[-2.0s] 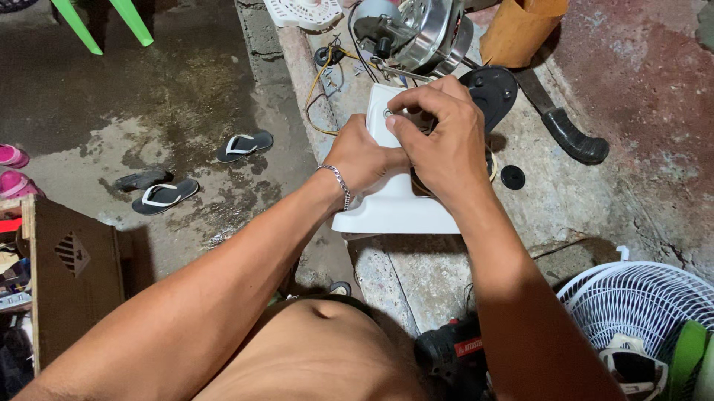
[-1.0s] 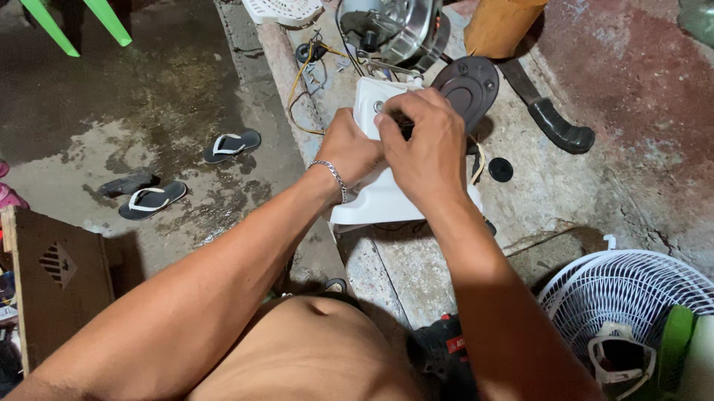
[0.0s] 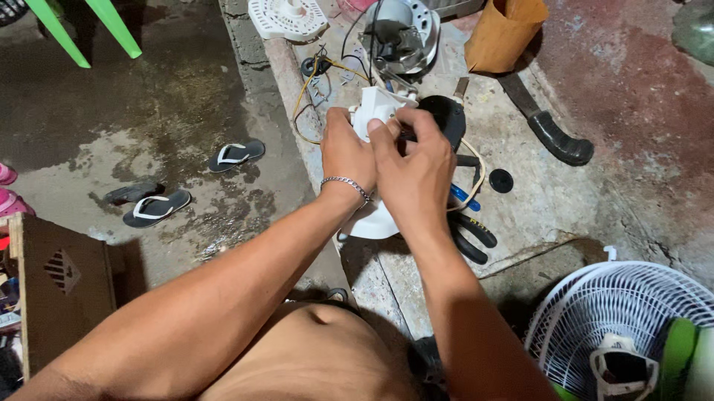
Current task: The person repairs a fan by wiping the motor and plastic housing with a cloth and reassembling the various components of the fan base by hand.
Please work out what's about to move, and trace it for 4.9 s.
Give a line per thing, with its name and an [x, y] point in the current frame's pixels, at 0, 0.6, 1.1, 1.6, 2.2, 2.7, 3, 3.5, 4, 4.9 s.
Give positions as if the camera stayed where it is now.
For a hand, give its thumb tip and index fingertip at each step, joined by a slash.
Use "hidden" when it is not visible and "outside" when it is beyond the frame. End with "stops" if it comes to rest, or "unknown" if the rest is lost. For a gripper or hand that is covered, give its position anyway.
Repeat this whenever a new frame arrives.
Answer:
white fan base with metal motor: [377, 156] [388, 124] [399, 130] [430, 152] [442, 155] [441, 168] [440, 174] [437, 174] [411, 185] [381, 182]
left hand: [386, 121]/[351, 114] [411, 106]/[360, 92] [398, 73]/[410, 93] [424, 128]/[426, 138] [425, 125]/[427, 118] [428, 98]/[415, 149] [426, 141]/[412, 132] [411, 115]/[407, 138] [387, 151]/[396, 168] [360, 155]/[377, 164]
right hand: [375, 125]/[396, 117] [371, 80]/[394, 88] [394, 106]/[413, 105] [424, 139]/[452, 140] [445, 165]/[459, 138] [439, 181]/[464, 143] [443, 183]/[460, 151] [432, 183]/[453, 148] [407, 199]/[422, 147] [379, 154]/[379, 141]

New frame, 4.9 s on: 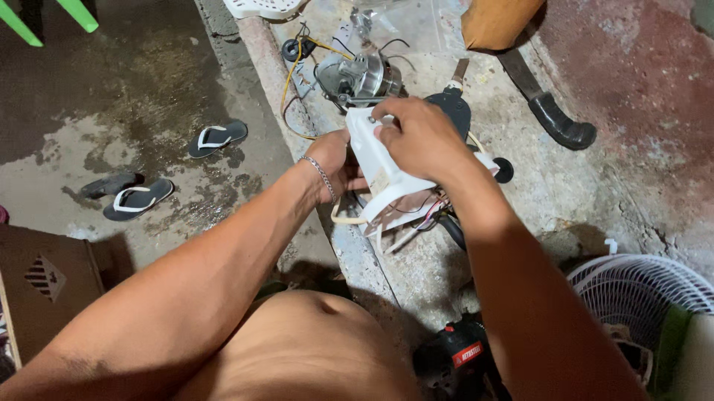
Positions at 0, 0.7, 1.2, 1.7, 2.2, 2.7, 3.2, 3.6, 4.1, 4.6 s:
white fan base with metal motor: [379, 162] [363, 154] [372, 155] [381, 152] [394, 150] [398, 155] [399, 165] [399, 153] [406, 152] [443, 151]
left hand: [355, 130]/[374, 140] [342, 96]/[357, 115] [360, 88]/[376, 94] [373, 83]/[391, 92] [384, 77]/[393, 75] [371, 86]/[391, 103] [394, 101]/[387, 132] [388, 86]/[379, 120] [381, 91]/[388, 116] [404, 99]/[387, 98]
right hand: [378, 130]/[377, 114] [352, 152]/[364, 117] [379, 130]/[387, 111] [408, 117]/[398, 120] [408, 106]/[402, 95] [414, 129]/[418, 108] [392, 142]/[411, 114] [399, 117]/[410, 95] [436, 113]/[421, 106] [501, 113]/[465, 93]

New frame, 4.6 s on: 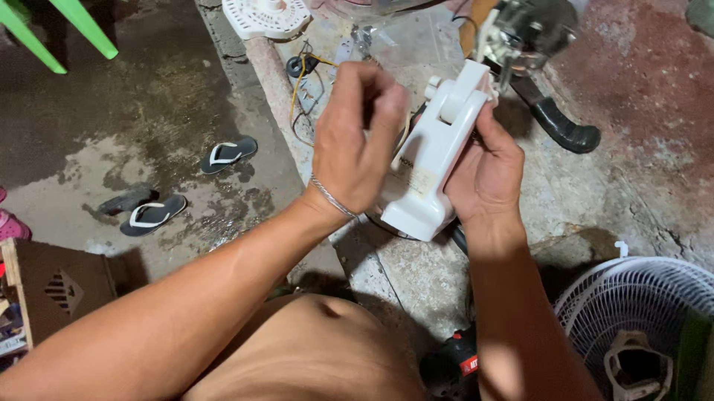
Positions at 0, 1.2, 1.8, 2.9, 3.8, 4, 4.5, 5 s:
white fan base with metal motor: [438, 145] [449, 151] [430, 161] [412, 165] [428, 171] [423, 168] [420, 163] [416, 180]
left hand: [394, 90]/[379, 92] [436, 54]/[408, 113] [399, 104]/[410, 99] [382, 114]/[387, 116] [399, 131]/[408, 115] [394, 132]/[406, 104] [393, 122]/[399, 133] [381, 131]/[391, 140]
right hand: [492, 106]/[457, 89] [507, 100]/[452, 85] [474, 115]/[435, 105] [431, 140]/[421, 112] [453, 132]/[450, 120] [447, 141]/[437, 112] [442, 146]/[429, 107] [426, 162]/[420, 127]

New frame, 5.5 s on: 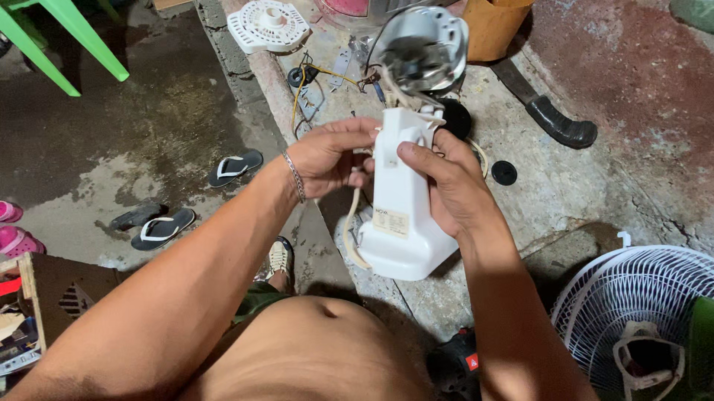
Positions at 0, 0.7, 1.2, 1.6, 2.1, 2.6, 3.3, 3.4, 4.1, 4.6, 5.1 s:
white fan base with metal motor: [403, 180] [413, 182] [415, 183] [410, 185] [416, 182] [437, 173] [431, 182] [443, 176] [434, 179] [446, 165] [436, 174]
left hand: [376, 133]/[387, 137] [395, 145]/[395, 142] [398, 128]/[393, 144] [389, 129]/[385, 161] [390, 113]/[379, 164] [416, 139]/[420, 122] [419, 121]/[403, 156] [424, 134]/[411, 152] [410, 120]/[392, 160] [428, 125]/[417, 136] [412, 107]/[394, 162]
right hand: [407, 151]/[400, 133] [418, 156]/[403, 138] [417, 154]/[405, 139] [410, 157]/[399, 143] [419, 158]/[405, 143] [445, 142]/[418, 120] [436, 147]/[423, 133] [458, 124]/[425, 141] [421, 145]/[437, 124] [472, 114]/[433, 119] [416, 155]/[437, 131]

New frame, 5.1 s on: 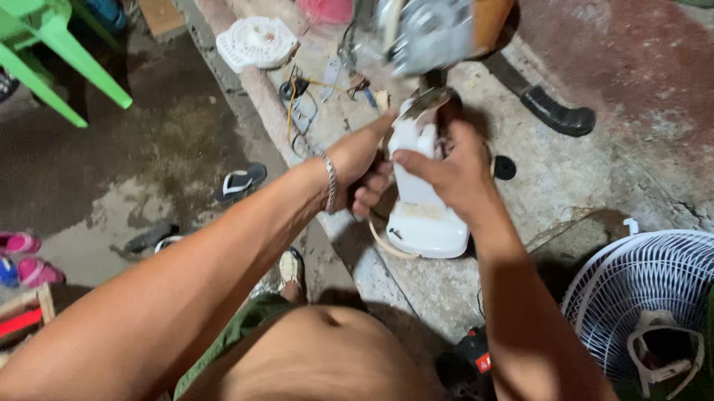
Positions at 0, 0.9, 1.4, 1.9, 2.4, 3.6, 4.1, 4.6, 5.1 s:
white fan base with metal motor: [421, 173] [413, 144] [361, 109] [359, 115] [401, 139] [407, 145] [407, 154] [398, 171] [405, 158]
left hand: [390, 108]/[377, 165] [398, 95]/[389, 128] [362, 88]/[341, 105] [361, 97]/[347, 116] [394, 111]/[389, 146] [419, 83]/[378, 42] [392, 61]/[376, 57] [364, 34]/[321, 11] [407, 48]/[342, 2]
right hand: [399, 156]/[419, 130] [383, 135]/[411, 114] [349, 89]/[371, 77] [341, 82]/[364, 77] [392, 102]/[408, 105] [420, 128]/[435, 77] [397, 154]/[458, 106] [386, 153]/[406, 125] [402, 145]/[428, 109]

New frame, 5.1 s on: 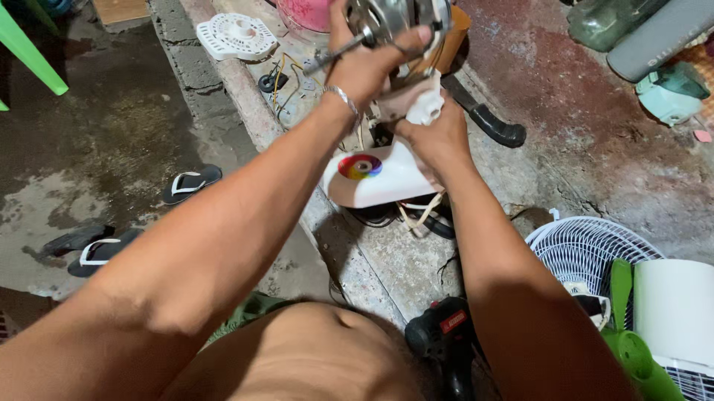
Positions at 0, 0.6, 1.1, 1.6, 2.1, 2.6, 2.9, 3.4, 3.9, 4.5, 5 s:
white fan base with metal motor: [402, 139] [409, 161] [421, 173] [414, 184] [452, 179] [421, 164] [394, 131] [328, 79] [310, 72] [318, 69] [368, 109]
white vented motor cover: [236, 36] [236, 36] [236, 36] [236, 36] [236, 36] [236, 36] [236, 36] [236, 36] [239, 33] [232, 30] outside
left hand: [423, 39]/outside [449, 116]/[412, 21] [429, 138]/[410, 65] [415, 114]/[373, 86] [480, 151]/[430, 79] [402, 106]/[387, 85] [337, 56]/[331, 60] [277, 40]/[268, 27] [241, 41]/outside [231, 50]/[196, 0] outside
right hand: [397, 129]/[419, 102] [420, 149]/[426, 118] [420, 162]/[427, 122] [402, 172]/[451, 110] [471, 132]/[461, 128] [411, 140]/[431, 115] [395, 112]/[411, 85] [319, 58]/[338, 44] [294, 50]/[312, 42] [308, 48]/[325, 35] [370, 97]/[367, 86]

